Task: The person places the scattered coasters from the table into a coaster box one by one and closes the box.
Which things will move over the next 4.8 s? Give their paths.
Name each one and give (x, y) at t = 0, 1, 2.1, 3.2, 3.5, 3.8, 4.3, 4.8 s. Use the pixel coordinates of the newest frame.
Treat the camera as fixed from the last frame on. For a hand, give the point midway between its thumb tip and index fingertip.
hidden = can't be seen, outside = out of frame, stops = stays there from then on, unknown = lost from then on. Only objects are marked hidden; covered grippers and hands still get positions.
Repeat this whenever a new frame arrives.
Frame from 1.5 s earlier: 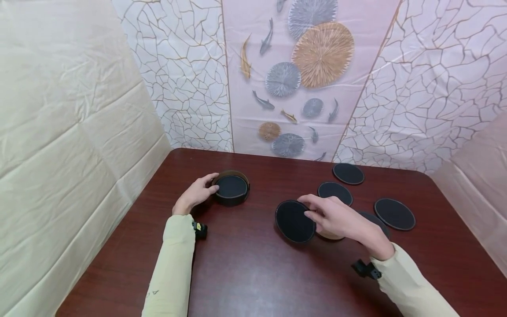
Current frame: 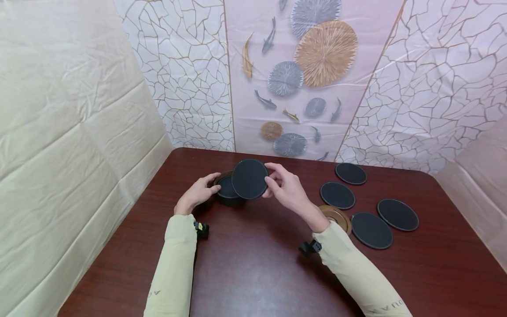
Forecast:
black round coaster: (250, 179) (242, 173) (233, 181) (233, 186) stops
right hand: (269, 172) (260, 168) (251, 175) (257, 182) (268, 182) (280, 181) (301, 183) (318, 184)

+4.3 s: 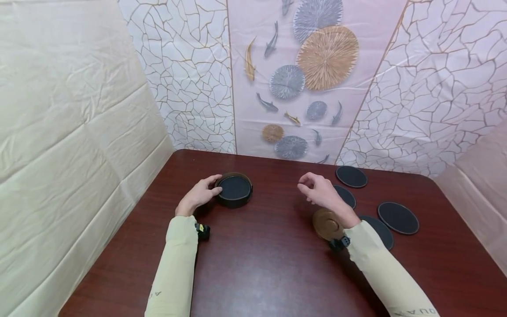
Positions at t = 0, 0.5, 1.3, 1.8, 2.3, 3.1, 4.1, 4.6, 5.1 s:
black round coaster: (343, 196) (343, 196) (343, 196) (338, 198) (338, 198) (337, 197) (333, 190) (323, 186) (309, 182)
right hand: (302, 185) (319, 186) (342, 190) (347, 192) (348, 195) (350, 193) (346, 180) (336, 175) (324, 172)

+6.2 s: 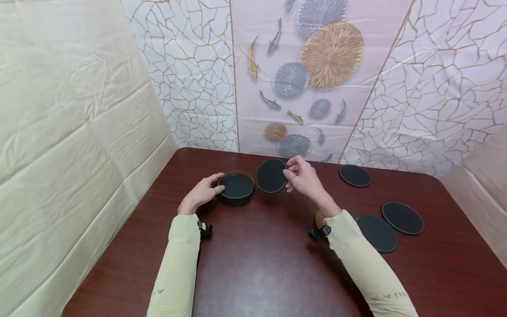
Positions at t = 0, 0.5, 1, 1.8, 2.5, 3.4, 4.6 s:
black round coaster: (272, 175) (255, 176) (245, 176) (236, 182) (236, 186) stops
right hand: (289, 168) (271, 169) (263, 171) (255, 177) (263, 179) (301, 174) (349, 180)

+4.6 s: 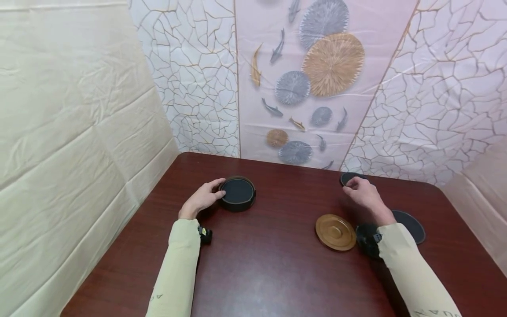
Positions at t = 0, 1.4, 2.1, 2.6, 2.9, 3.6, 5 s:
black round coaster: (353, 179) (356, 183) (354, 183) (348, 187) (347, 185) (345, 179) (312, 174)
right hand: (349, 187) (366, 192) (363, 194) (363, 194) (361, 193) (360, 177) (330, 170)

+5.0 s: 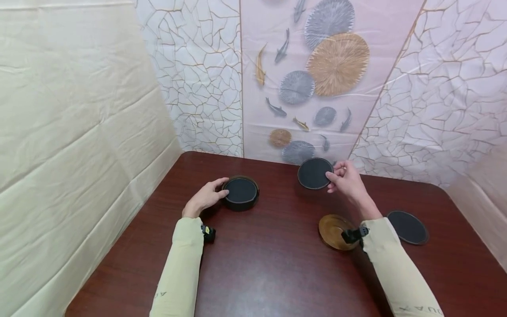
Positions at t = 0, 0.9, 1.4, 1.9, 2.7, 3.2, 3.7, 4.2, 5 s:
black round coaster: (315, 173) (286, 173) (264, 177) (252, 183) (240, 188) stops
right hand: (334, 170) (305, 170) (283, 174) (270, 179) (261, 187) (266, 187) (280, 188) (294, 191) (328, 205)

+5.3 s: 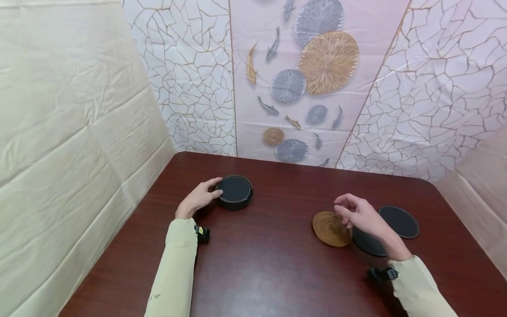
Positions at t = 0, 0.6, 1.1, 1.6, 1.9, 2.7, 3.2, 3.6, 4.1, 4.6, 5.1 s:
black round coaster: (372, 240) (372, 240) (372, 240) (373, 237) (373, 239) (378, 244) (377, 239) (376, 237) (374, 231) (359, 215) (334, 203)
right hand: (337, 206) (357, 205) (367, 212) (373, 223) (376, 227) (383, 231) (383, 225) (379, 218) (379, 211) (369, 198) (349, 193)

